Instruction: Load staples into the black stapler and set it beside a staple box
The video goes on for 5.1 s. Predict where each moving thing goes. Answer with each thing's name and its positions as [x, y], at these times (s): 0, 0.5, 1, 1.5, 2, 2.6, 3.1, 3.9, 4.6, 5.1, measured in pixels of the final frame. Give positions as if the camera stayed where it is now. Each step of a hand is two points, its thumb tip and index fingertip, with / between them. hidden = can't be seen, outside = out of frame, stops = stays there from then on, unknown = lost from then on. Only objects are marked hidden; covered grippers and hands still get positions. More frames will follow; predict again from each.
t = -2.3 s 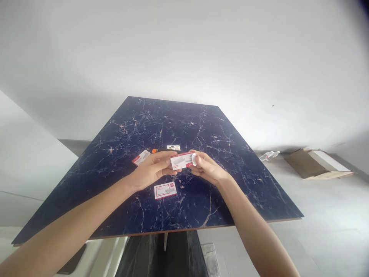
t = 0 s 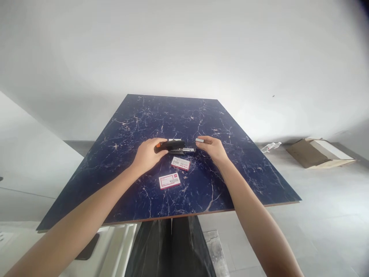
black stapler with orange button: [172, 146] [173, 145] [174, 146] [173, 146] [174, 146] [178, 145] [184, 150] stops
red and white staple box: [180, 164] [180, 164] [180, 164] [180, 164] [180, 164] [180, 164] [196, 177] [191, 147] [179, 157] [175, 161]
red and white staple box: [170, 181] [170, 181] [170, 181] [170, 181] [170, 181] [170, 181] [170, 181] [170, 181] [173, 153] [174, 151]
red and white staple box: hidden hidden hidden hidden hidden hidden [146, 154] [174, 161] stops
silver strip of staples: [200, 141] [195, 144] [190, 148] [188, 149] hidden hidden hidden hidden hidden hidden
left hand: [166, 149]/[167, 140] [167, 151]/[168, 142] [168, 150]/[169, 142] [168, 150]/[169, 142] [164, 153]/[165, 140] [174, 161]/[174, 144] [142, 163]/[157, 150] [166, 162]/[168, 151] [178, 156]/[176, 154] [174, 164]/[178, 141]
right hand: [196, 143]/[197, 138] [192, 146]/[189, 143] [189, 150]/[186, 147] [189, 150]/[186, 148] [204, 141]/[202, 142] [187, 149]/[188, 146] [200, 185]/[196, 181] [192, 159]/[193, 147] [194, 157]/[192, 155] [189, 166]/[189, 157]

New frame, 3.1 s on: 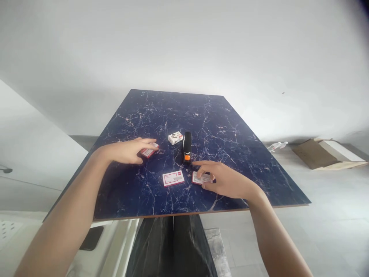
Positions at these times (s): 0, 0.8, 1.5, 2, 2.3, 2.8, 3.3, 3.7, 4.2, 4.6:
red and white staple box: [202, 178] [198, 146] [184, 155] [178, 159] stops
red and white staple box: [173, 178] [173, 178] [177, 152] [178, 149] [179, 150] stops
red and white staple box: [149, 152] [179, 160] [179, 160] [179, 162] stops
left hand: [145, 161]/[160, 148] [170, 161]/[172, 150] [182, 154]/[180, 152] [178, 162]/[182, 139] [179, 165]/[181, 138] [180, 166]/[181, 141] [181, 166]/[181, 140] [174, 138]/[180, 135] [180, 165]/[180, 133] [179, 170]/[180, 134]
right hand: [204, 185]/[200, 181] [197, 158]/[199, 146] [198, 156]/[197, 153] [193, 165]/[193, 155] [194, 165]/[194, 159] stops

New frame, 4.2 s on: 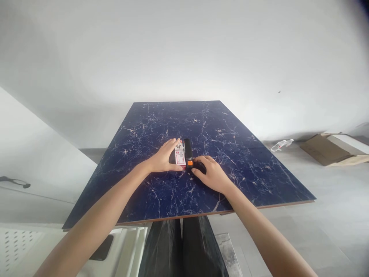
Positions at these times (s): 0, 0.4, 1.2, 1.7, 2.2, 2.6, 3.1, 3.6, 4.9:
black stapler with orange button: [189, 153] [188, 153] [190, 151] [219, 145] [244, 138] stops
red and white staple box: [181, 165] [181, 165] [182, 164] [203, 157] [223, 150] [237, 145] stops
red and white staple box: [180, 157] [180, 157] [181, 155] [213, 148] [239, 141] stops
red and white staple box: [181, 168] [181, 168] [182, 167] [203, 160] [222, 154] [236, 149] stops
small white printed box: [180, 145] [181, 146] [181, 145] [208, 139] [233, 133] [230, 134] stops
left hand: [182, 168]/[181, 139] [182, 173]/[181, 139] [182, 173]/[180, 139] [216, 161]/[210, 133] [241, 144]/[230, 127] [202, 130]/[201, 140] [189, 144]/[187, 129] [188, 154]/[190, 138] [187, 154]/[190, 134]
right hand: [196, 168]/[194, 162] [195, 168]/[193, 162] [195, 168]/[194, 161] [223, 155]/[221, 148] [252, 151]/[254, 140] [213, 148]/[214, 149] [196, 146]/[198, 146] [192, 161]/[193, 133] [188, 157]/[187, 134]

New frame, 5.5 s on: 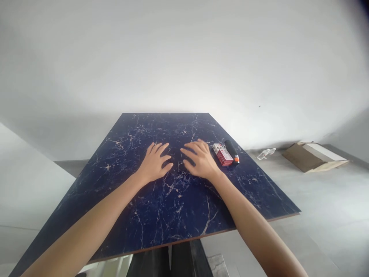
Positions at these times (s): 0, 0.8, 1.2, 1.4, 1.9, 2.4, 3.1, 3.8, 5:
black stapler with orange button: [232, 152] [222, 146] [162, 144] [131, 155] [124, 153] [127, 153] [130, 154] [129, 155] [133, 147]
red and white staple box: [225, 158] [215, 157] [156, 165] hidden hidden hidden hidden hidden [109, 149]
red and white staple box: [225, 155] [216, 152] [156, 157] [124, 156] [111, 153] [112, 154] [111, 153] [108, 149] [130, 154]
red and white staple box: [224, 162] [215, 160] [156, 168] hidden hidden hidden hidden hidden hidden
small white printed box: [218, 147] [211, 144] [153, 147] [129, 147] [121, 146] [123, 147] [127, 146] stops
left hand: [172, 163]/[173, 157] [127, 154]/[128, 153] [126, 155]/[129, 155] [120, 151]/[125, 151] [110, 160]/[115, 149] [113, 158]/[114, 148] [111, 154]/[111, 150] [107, 153]/[104, 144] [123, 153]/[127, 149]
right hand: [187, 159]/[182, 149] [220, 143]/[221, 146] [161, 145]/[163, 138] [132, 146]/[138, 140] [137, 140]/[134, 141] [142, 144]/[141, 142] [151, 144]/[148, 142] [146, 152]/[141, 152] [146, 154]/[146, 150]

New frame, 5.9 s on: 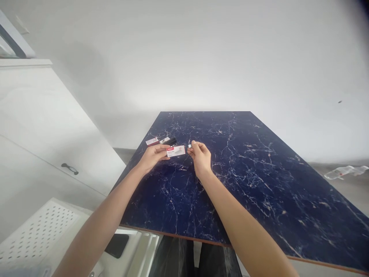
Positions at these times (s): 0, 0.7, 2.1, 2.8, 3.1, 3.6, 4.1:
black stapler with orange button: [171, 142] [171, 142] [171, 142] [171, 142] [171, 142] [168, 147] [167, 150]
red and white staple box: [176, 151] [178, 151] [172, 150] [176, 151] [175, 150] [160, 137] [154, 144]
left hand: [170, 152]/[171, 149] [171, 152]/[170, 149] [167, 148]/[166, 146] [168, 150]/[168, 147] [167, 149]/[168, 145] [153, 139]/[152, 137] [149, 145]/[151, 145]
right hand: [193, 142]/[193, 146] [189, 143]/[191, 147] [185, 146]/[180, 147] [184, 146]/[179, 148] [181, 146]/[177, 149] [178, 153]/[178, 145] [176, 158]/[172, 155]

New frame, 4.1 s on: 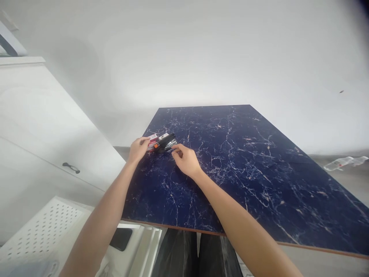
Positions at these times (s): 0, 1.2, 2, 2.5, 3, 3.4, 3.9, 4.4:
black stapler with orange button: [165, 144] [178, 149] [187, 156] stops
red and white staple box: [152, 138] [166, 169] stops
red and white staple box: hidden hidden hidden hidden hidden hidden [170, 155] [177, 140]
small white printed box: [163, 136] hidden [188, 149] stops
right hand: [175, 152]/[171, 149] [193, 148]/[190, 138] [196, 161]/[198, 159] [197, 163]/[200, 161] [197, 163]/[199, 162] [208, 162]/[208, 161] [210, 154]/[209, 155] [208, 146]/[206, 142]

